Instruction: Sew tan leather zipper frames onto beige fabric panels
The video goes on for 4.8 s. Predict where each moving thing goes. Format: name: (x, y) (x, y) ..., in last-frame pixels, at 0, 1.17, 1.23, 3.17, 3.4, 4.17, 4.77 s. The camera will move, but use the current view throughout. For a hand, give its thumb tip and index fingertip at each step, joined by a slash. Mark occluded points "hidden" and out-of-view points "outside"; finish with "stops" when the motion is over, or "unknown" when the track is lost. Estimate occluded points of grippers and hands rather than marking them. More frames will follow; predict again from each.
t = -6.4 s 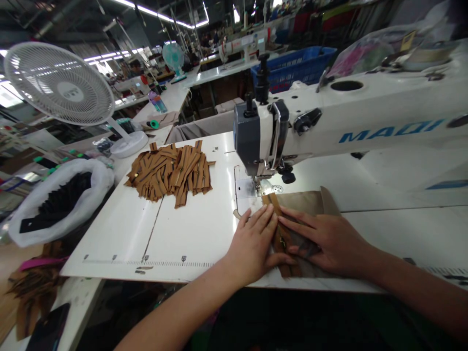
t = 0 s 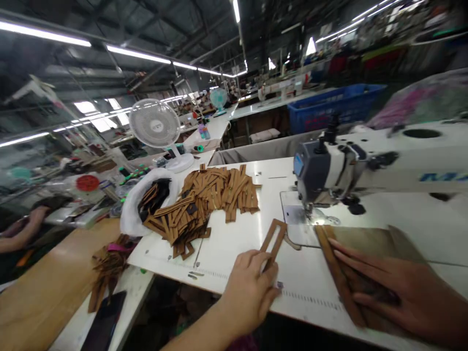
beige fabric panel with zipper: (369, 268) (376, 262) (376, 260) (369, 244) (368, 243) (373, 245) (373, 255)
tan leather zipper frame: (271, 249) (307, 280) (307, 278) (332, 244) (331, 241) (337, 244) (336, 261)
metal thread snips: (388, 295) (380, 289) (379, 286) hidden hidden hidden (365, 281)
left hand: (279, 293)/(283, 272) (297, 268)/(307, 254) (296, 269)/(306, 253) (322, 237)/(327, 231) (325, 237)/(325, 233) (315, 236)/(327, 228) (322, 240)/(328, 236)

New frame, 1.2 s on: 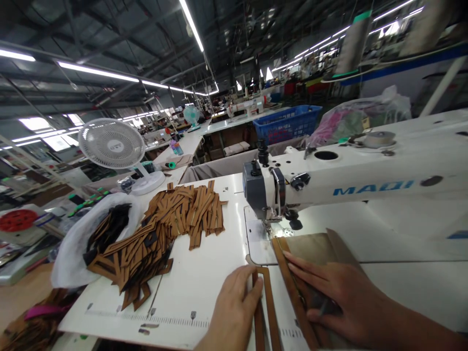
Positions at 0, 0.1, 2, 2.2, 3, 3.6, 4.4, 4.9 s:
beige fabric panel with zipper: (322, 278) (321, 275) (318, 256) (317, 255) (320, 257) (320, 269) (305, 250) (309, 251)
tan leather zipper frame: (265, 312) (265, 309) (288, 262) (287, 259) (291, 262) (291, 281) (282, 260) (285, 264)
metal thread snips: (327, 307) (326, 305) hidden hidden hidden (317, 299) (302, 279) (305, 281)
left hand: (255, 298)/(265, 279) (255, 300)/(264, 278) (279, 256)/(283, 249) (281, 256)/(282, 250) (272, 255)/(283, 246) (279, 259)/(284, 254) (276, 246)/(278, 243) (276, 248)/(279, 242)

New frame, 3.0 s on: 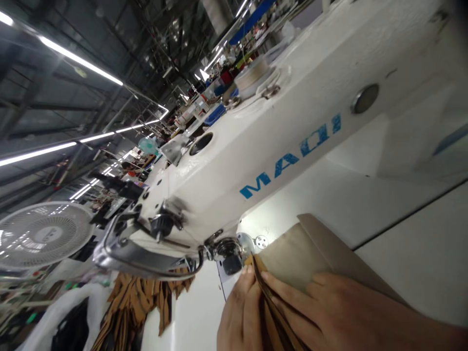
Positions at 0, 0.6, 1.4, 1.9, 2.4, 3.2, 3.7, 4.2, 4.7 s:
beige fabric panel with zipper: (307, 278) (312, 308) (279, 287) (287, 280) (293, 282) (294, 285) (293, 285) (290, 289) (275, 264)
tan leather zipper frame: (272, 314) (287, 347) (260, 316) (270, 314) (274, 304) (261, 296) (258, 295) (258, 301) (251, 281)
metal thread snips: hidden outside outside (302, 342) (306, 330) outside outside outside hidden
left hand: (250, 309)/(258, 282) (259, 313)/(263, 299) (246, 295)/(252, 279) (251, 292)/(254, 276) (255, 290)/(259, 281) (267, 335)/(258, 287) (263, 339)/(265, 306) (267, 337)/(272, 325) (256, 307)/(260, 297)
right hand: (305, 333)/(269, 305) outside/(273, 326) (291, 318)/(238, 304) (305, 333)/(253, 298) (301, 320)/(253, 284) outside/(300, 350) outside outside unknown

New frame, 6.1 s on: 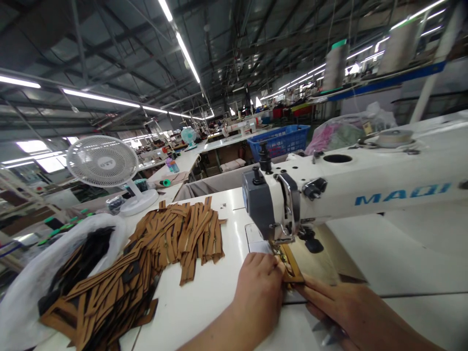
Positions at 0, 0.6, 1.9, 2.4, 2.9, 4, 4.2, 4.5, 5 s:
beige fabric panel with zipper: (320, 255) (321, 263) (316, 258) (322, 257) (319, 254) (325, 255) (318, 249) (316, 244) (311, 241)
tan leather zipper frame: (288, 261) (291, 264) (290, 262) (291, 263) (290, 262) (286, 259) (282, 252) stops
metal thread snips: (329, 333) hidden hidden hidden hidden (314, 302) (302, 285) (298, 274) (295, 271)
left hand: (281, 280)/(288, 271) (290, 290)/(292, 273) (305, 304)/(296, 269) (306, 305)/(298, 271) (295, 294)/(297, 273) (291, 279)/(292, 279) (285, 267)/(286, 269) (281, 262)/(279, 264) (278, 259)/(275, 262)
right hand: (339, 316)/(304, 304) (310, 257)/(306, 261) (298, 256)/(298, 261) (294, 249)/(294, 252) (292, 244)/(295, 244) (312, 280)/(288, 275) (308, 268)/(283, 265) (302, 261)/(280, 256) (303, 259)/(279, 255)

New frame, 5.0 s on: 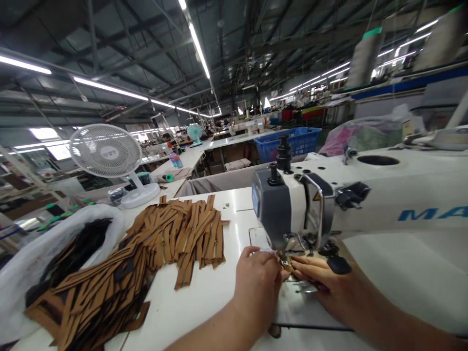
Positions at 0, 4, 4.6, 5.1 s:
beige fabric panel with zipper: (325, 253) outside outside (357, 347)
tan leather zipper frame: (287, 261) (314, 299) (313, 288) (305, 277)
metal thread snips: (305, 287) (348, 340) (325, 276) (320, 278)
left hand: (285, 270)/(282, 274) (289, 311)/(297, 298) (303, 316)/(292, 284) (293, 288)/(287, 274)
right hand: (314, 274)/(287, 265) (352, 315)/(330, 307) (319, 279)/(322, 290) (317, 274)/(316, 283)

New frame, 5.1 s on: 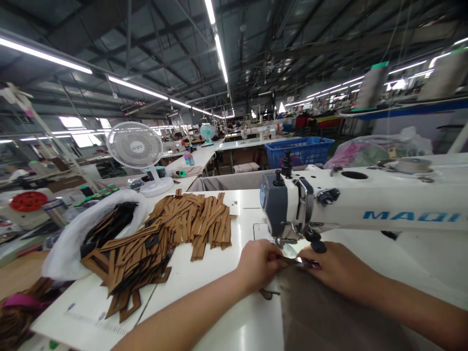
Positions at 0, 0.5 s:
beige fabric panel with zipper: (329, 312) (343, 244)
left hand: (285, 268)/(282, 258) (376, 251)/(396, 258)
right hand: (307, 261)/(304, 268) (332, 259)/(314, 259)

